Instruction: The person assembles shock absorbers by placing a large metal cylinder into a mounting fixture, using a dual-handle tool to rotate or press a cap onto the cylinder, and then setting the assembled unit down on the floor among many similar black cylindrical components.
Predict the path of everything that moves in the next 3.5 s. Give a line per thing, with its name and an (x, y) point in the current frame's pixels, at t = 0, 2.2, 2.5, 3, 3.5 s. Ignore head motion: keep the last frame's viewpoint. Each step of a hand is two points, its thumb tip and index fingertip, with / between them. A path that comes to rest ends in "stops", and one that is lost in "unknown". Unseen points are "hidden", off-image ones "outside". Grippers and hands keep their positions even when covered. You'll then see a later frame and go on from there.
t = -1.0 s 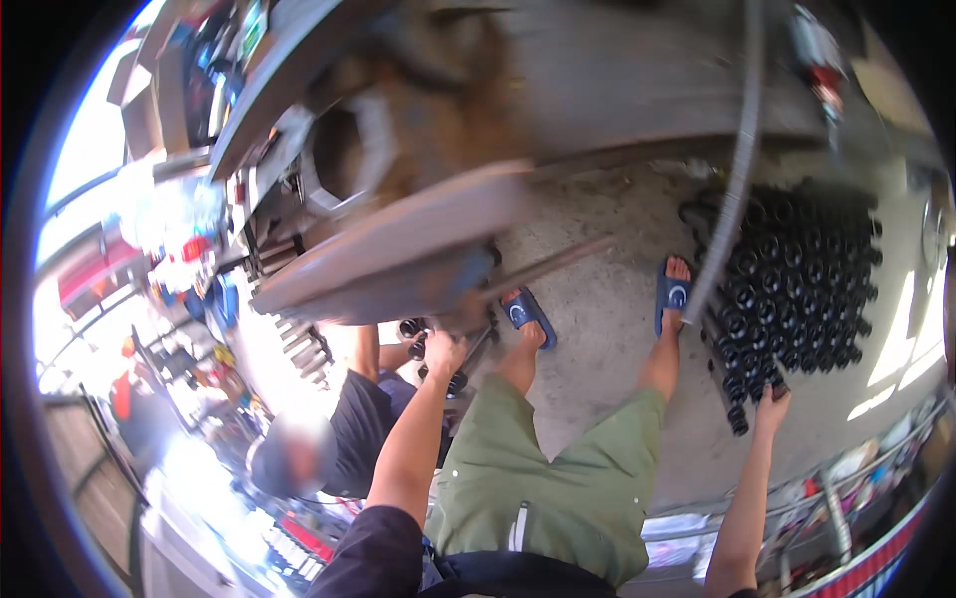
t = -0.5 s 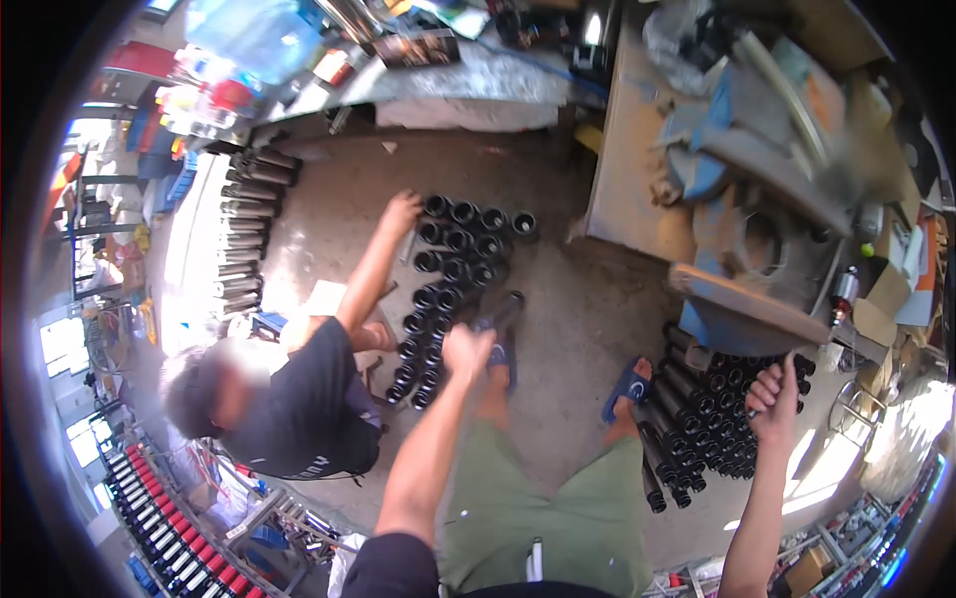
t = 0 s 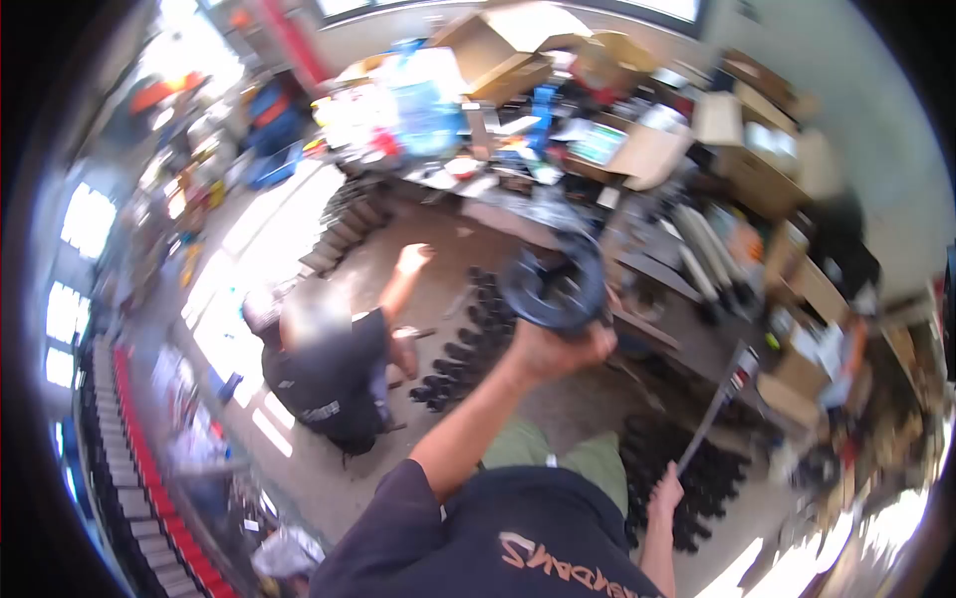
long metal rod: (710, 419) (764, 269) (683, 313) (610, 222) (693, 212)
steel cylinder with black caps: (559, 287) (688, 270) (665, 263) stops
left hand: (609, 339)/(599, 291) (714, 276)/(693, 240) (487, 355)/(476, 346) (525, 288)/(500, 290) (595, 198)/(573, 200)
right hand: (673, 462)/(666, 481) (768, 416)/(775, 424) (584, 379)/(588, 395) (731, 206)/(745, 175) (776, 217)/(783, 227)

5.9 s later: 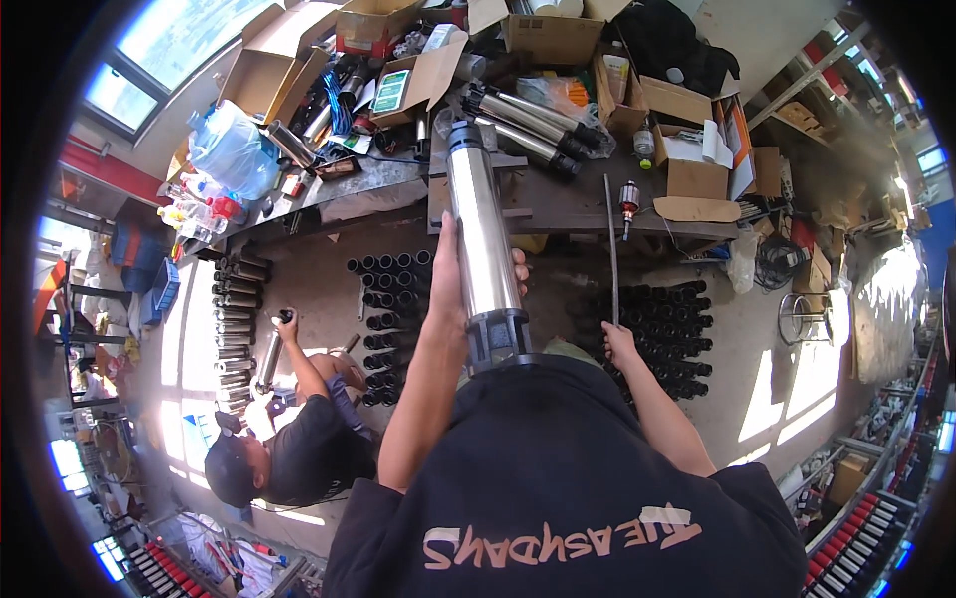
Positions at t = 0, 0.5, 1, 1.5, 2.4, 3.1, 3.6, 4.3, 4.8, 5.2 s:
long metal rod: (612, 251) (600, 222) (592, 225) (592, 225) (592, 225) (592, 225) (592, 225) (592, 225) (592, 225) (611, 210)
steel cylinder with black caps: (482, 242) (466, 215) (457, 220) (458, 226) (438, 235) (406, 234) (485, 312) hidden hidden hidden
steel cylinder with black caps: hidden hidden hidden hidden hidden hidden hidden hidden (411, 331) (371, 254)
left hand: (443, 215)/(507, 228) (429, 205)/(500, 212) (416, 218)/(485, 209) (419, 211)/(484, 216) (404, 230)/(470, 213) (371, 233)/(441, 223) (476, 355)/(470, 321) (410, 310)/(396, 302) (374, 357)/(379, 364) (398, 268)/(361, 220)
right hand: (602, 321)/(606, 331) (585, 272)/(579, 282) (600, 323)/(599, 328) (600, 353)/(602, 360) (594, 359)/(601, 361) (590, 345)/(591, 347) (518, 310)/(521, 265) (578, 333)/(601, 327) (602, 307)/(594, 316) (597, 265)/(588, 285)

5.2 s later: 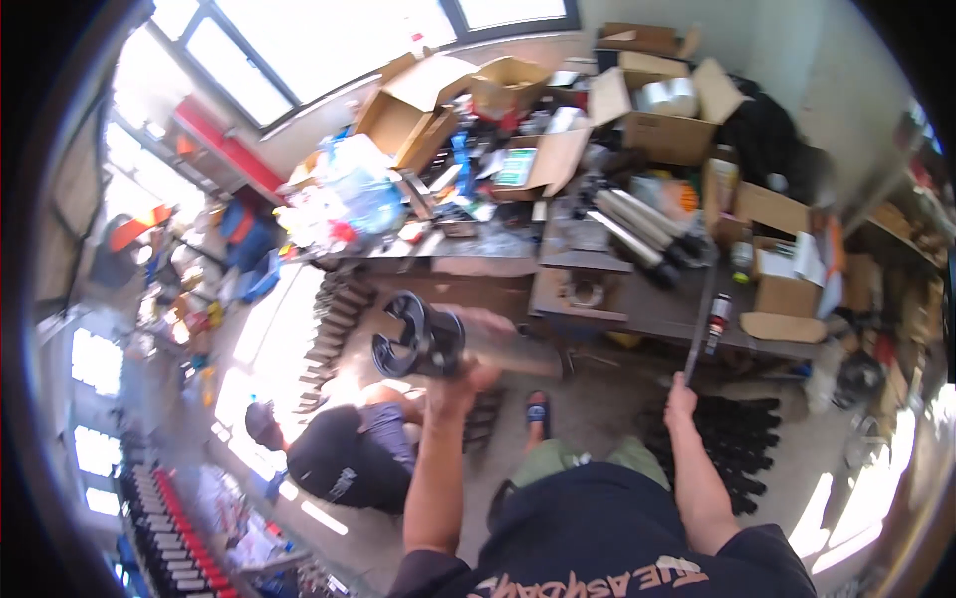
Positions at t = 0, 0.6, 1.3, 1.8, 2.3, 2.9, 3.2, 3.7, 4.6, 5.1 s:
long metal rod: (699, 321) (691, 381) (691, 267) (462, 294) (684, 174) (572, 188) (594, 210) (576, 236) (681, 332) (685, 320)
steel cylinder with black caps: (471, 347) (560, 232) (573, 248) (549, 254) (549, 254) (549, 254) (549, 254) (549, 254) (561, 265) (554, 276)
left hand: (490, 362)/(467, 311) (577, 188)/(559, 177) (574, 271)/(604, 241) (620, 299)/(610, 286) (561, 266)/(563, 296) (461, 229)/(450, 232) (499, 189)/(487, 194) (509, 168)/(496, 162) (528, 271)/(590, 263) (502, 277)/(578, 263)
right hand: (678, 372)/(667, 390) (673, 469)/(669, 486) (765, 355)/(784, 347) (486, 449)/(482, 436) (645, 78)/(646, 79) (692, 132)/(694, 121) (751, 214)/(765, 235) (733, 290)/(744, 316) (684, 398)/(671, 427) (664, 357)/(659, 369)

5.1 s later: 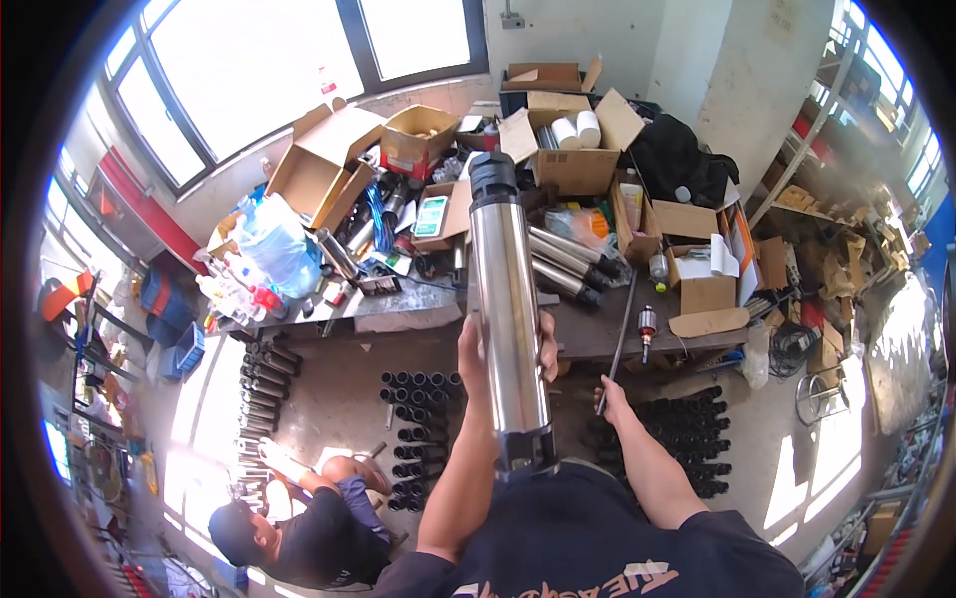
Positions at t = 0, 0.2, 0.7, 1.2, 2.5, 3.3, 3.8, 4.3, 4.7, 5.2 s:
steel cylinder with black caps: (508, 314) (475, 313) (472, 339) (479, 338) (481, 342) (465, 346) (481, 336) (479, 335) (483, 329) (524, 353)
left hand: (465, 320)/(534, 298) (437, 320)/(503, 290) (440, 339)/(480, 304) (446, 338)/(493, 331) (442, 342)/(479, 330) (426, 338)/(481, 332) (444, 331)/(499, 323) (440, 322)/(501, 329) (448, 315)/(503, 299) (534, 402)/(517, 365)
right hand: (601, 375)/(599, 387) (592, 384)/(591, 393) (615, 448)/(617, 454) (614, 459)/(616, 465) (604, 473)/(609, 476) (608, 464)/(612, 470) (616, 467)/(619, 472) (604, 473)/(611, 473) (604, 461)/(608, 466) (605, 407)/(610, 389)

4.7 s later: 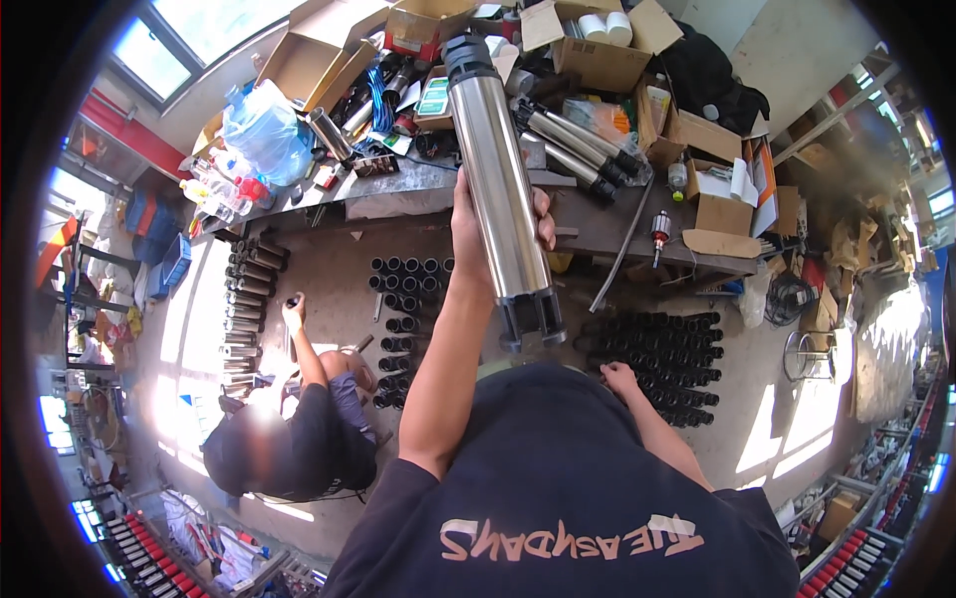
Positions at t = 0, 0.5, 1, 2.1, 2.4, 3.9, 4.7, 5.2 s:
long metal rod: (624, 247) (624, 247) (624, 247) (624, 247) (624, 246) (637, 241) (625, 98) (579, 120)
steel cylinder with black caps: (499, 191) (540, 224) (523, 339) hidden hidden hidden hidden hidden
steel cylinder with black caps: hidden hidden hidden (425, 339) (412, 343) (544, 148) (578, 169) (520, 155)
left hand: (463, 168)/(528, 156) (549, 282)/(532, 239) (466, 333)/(462, 318) (401, 369)/(409, 375) (415, 362)/(420, 317) (564, 128)/(534, 115) (597, 143)/(565, 127) (480, 167)/(465, 170)
right hand: (601, 366)/(603, 372) (619, 302)/(625, 284) (542, 351)/(554, 342) (612, 303)/(620, 306) (622, 272)/(601, 279) (676, 355)/(681, 364) (490, 27)/(495, 31) (689, 79)/(691, 81)

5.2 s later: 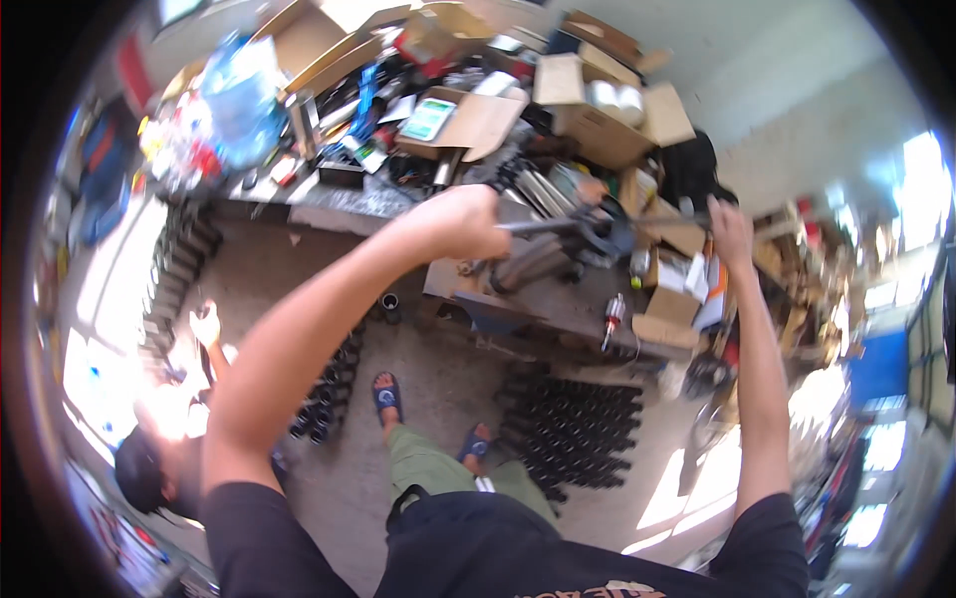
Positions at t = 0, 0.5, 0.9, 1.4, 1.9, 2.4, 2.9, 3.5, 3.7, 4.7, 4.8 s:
long metal rod: (612, 224) (612, 268) (518, 274) (463, 216) (600, 174) (601, 208) (617, 226) (688, 268) (718, 372) (652, 397) (652, 397)
steel cylinder with black caps: (550, 254) (550, 254) (550, 254) (550, 254) (550, 254) (550, 254) (550, 254) (497, 243) (503, 245) (548, 366) (560, 351)
left hand: (509, 249)/(491, 246) (520, 125)/(497, 121) (568, 103)/(538, 103) (459, 173)/(460, 192) (492, 227)/(470, 228) (475, 159)/(451, 131) (486, 142)/(470, 128) (476, 245)/(488, 198) (478, 275)/(484, 215) (526, 348)/(599, 360) (528, 339)/(595, 349)
right hand: (713, 206)/(711, 207) (667, 341)/(691, 349) (551, 385)/(542, 418) (388, 288)/(384, 296) (655, 152)/(661, 148) (697, 272)/(707, 267) (709, 308)/(718, 305) (730, 315)/(731, 320) (696, 422)/(697, 429) (548, 391)/(547, 400) (550, 427)/(551, 437)

